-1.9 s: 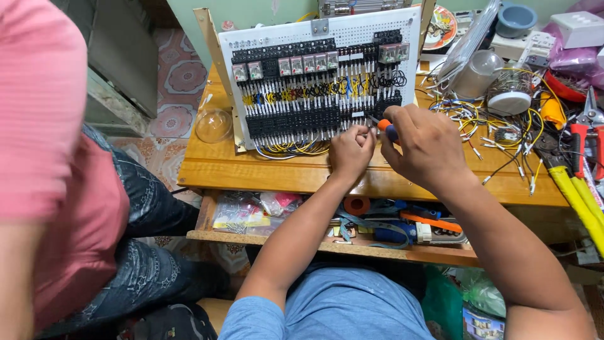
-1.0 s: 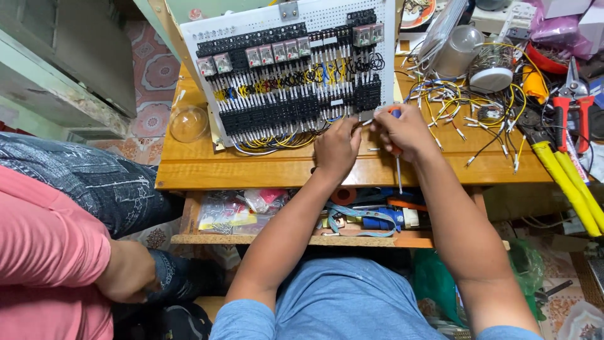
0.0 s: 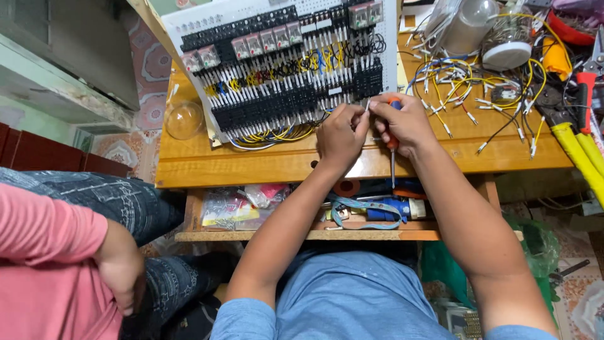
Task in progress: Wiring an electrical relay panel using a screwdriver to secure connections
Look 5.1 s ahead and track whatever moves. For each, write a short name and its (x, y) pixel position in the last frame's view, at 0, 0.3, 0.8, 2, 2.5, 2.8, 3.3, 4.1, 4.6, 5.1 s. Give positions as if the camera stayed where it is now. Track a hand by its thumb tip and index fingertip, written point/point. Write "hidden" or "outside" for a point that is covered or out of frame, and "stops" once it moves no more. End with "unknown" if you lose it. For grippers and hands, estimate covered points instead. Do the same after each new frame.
orange and blue screwdriver: (393, 141) (392, 143) (387, 143) (390, 100) (383, 102) (384, 109) stops
right hand: (369, 103)/(371, 101) (370, 104)/(370, 102) (367, 105)/(367, 105) (406, 105)/(419, 103) (392, 104)/(405, 105) (395, 120)/(398, 111) (376, 115)/(383, 108) (390, 117)/(383, 111) (378, 111)/(379, 110) (383, 109)/(382, 106)

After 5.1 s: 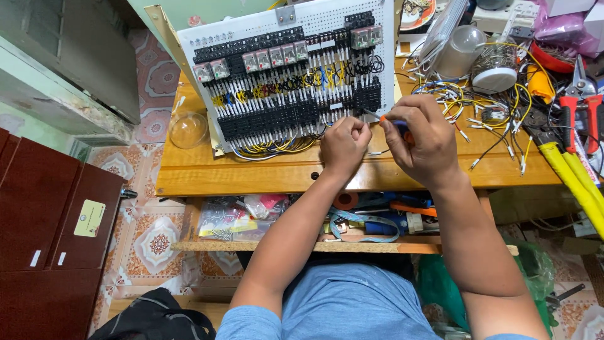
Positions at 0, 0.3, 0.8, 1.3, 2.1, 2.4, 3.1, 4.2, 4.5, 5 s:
orange and blue screwdriver: (386, 120) (384, 122) (393, 132) (388, 125) (388, 123) (388, 126) (388, 124) (393, 121) (387, 128) (394, 136)
right hand: (388, 118)/(387, 115) (384, 121)/(385, 118) (373, 136)/(376, 126) (400, 152)/(408, 122) (414, 140)/(394, 131) (409, 157)/(404, 123) (408, 150)/(401, 133) (412, 147)/(417, 118) (408, 152)/(399, 137) (418, 155)/(411, 132)

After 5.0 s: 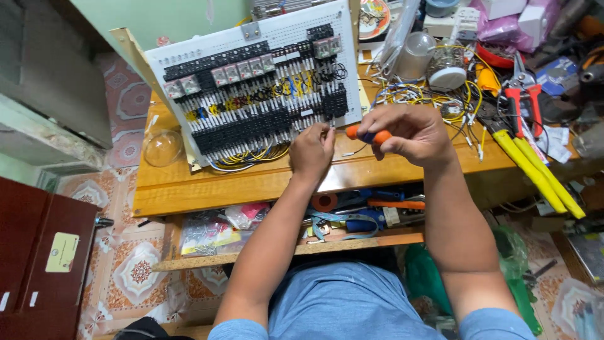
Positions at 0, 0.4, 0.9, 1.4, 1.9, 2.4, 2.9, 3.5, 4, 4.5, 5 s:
orange and blue screwdriver: (357, 132) (509, 96) (462, 120) (457, 116) (395, 129) (355, 142) (352, 151) (354, 155) (359, 156) (367, 151) (365, 150)
short black wire with white ferrules: (331, 126) (332, 126) (320, 129) (318, 129) (320, 145) (332, 149) (332, 149) (333, 151) (337, 150) stops
left hand: (332, 131)/(329, 130) (333, 131)/(330, 132) (327, 127)/(327, 122) (328, 125)/(328, 123) (335, 129)/(333, 123) (329, 125)/(329, 118) (329, 123)/(330, 119) (330, 125)/(331, 123) (332, 127)/(335, 126) (343, 140)/(344, 139) (346, 144)/(341, 138)
right hand: (379, 147)/(372, 128) (526, 52)/(520, 44) (463, 133)/(463, 114) (460, 130)/(461, 119) (370, 133)/(365, 118) (331, 144)/(332, 133) (325, 139)/(330, 143) (326, 141)/(334, 145) (330, 138)/(336, 140) (341, 124)/(345, 129) (339, 124)/(343, 129)

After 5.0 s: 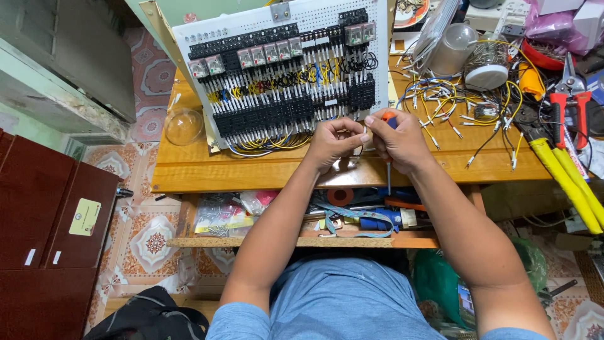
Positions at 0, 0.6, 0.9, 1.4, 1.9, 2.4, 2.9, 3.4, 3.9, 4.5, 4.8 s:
orange and blue screwdriver: (389, 146) (391, 142) (397, 137) (381, 121) (375, 123) (372, 122) (364, 113) stops
short black wire with white ferrules: (362, 144) (356, 137) (354, 138) stops
left hand: (369, 139)/(364, 132) (356, 122)/(356, 122) (351, 123)/(352, 125) (348, 121)/(350, 125) stops
right hand: (364, 117)/(368, 122) (380, 118)/(377, 107) (398, 113)/(395, 105) (385, 125)/(395, 125) (372, 126)/(381, 127) (369, 128)/(377, 128) (363, 115)/(368, 106) (366, 124)/(363, 119) (364, 119)/(365, 117) (363, 120)/(363, 120) (359, 126)/(360, 122)

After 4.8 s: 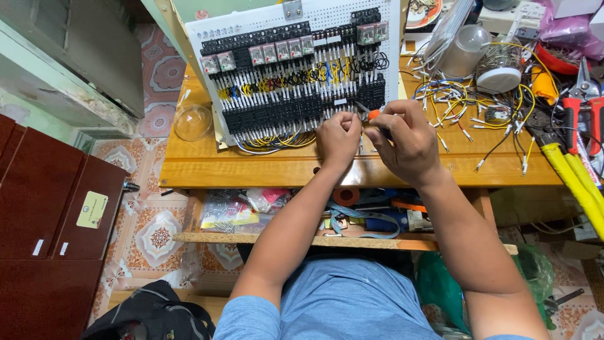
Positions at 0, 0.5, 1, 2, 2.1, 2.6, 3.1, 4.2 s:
right hand: (370, 126)/(371, 122) (384, 123)/(380, 117) (381, 118)/(379, 116) (378, 124)/(374, 122) stops

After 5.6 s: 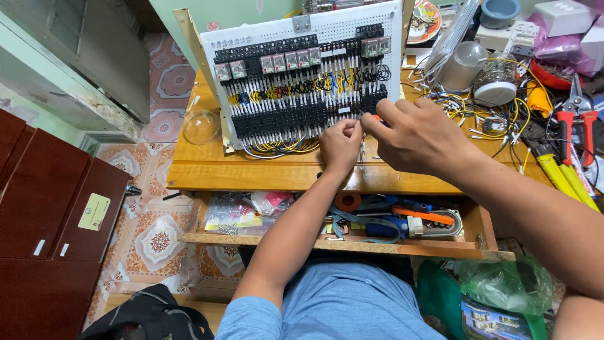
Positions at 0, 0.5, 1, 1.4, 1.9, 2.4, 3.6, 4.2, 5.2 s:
orange and blue screwdriver: (377, 118) (367, 119) (365, 117) (363, 118) (363, 117) (364, 117) (367, 119) (369, 123) (421, 124)
right hand: (376, 135)/(377, 125) (370, 131)/(376, 124) (374, 135)/(378, 130) (370, 133)/(380, 127) (374, 132)/(377, 126) (376, 132)/(379, 125) (373, 132)/(382, 133) (371, 132)/(384, 128) (410, 97)/(418, 103)

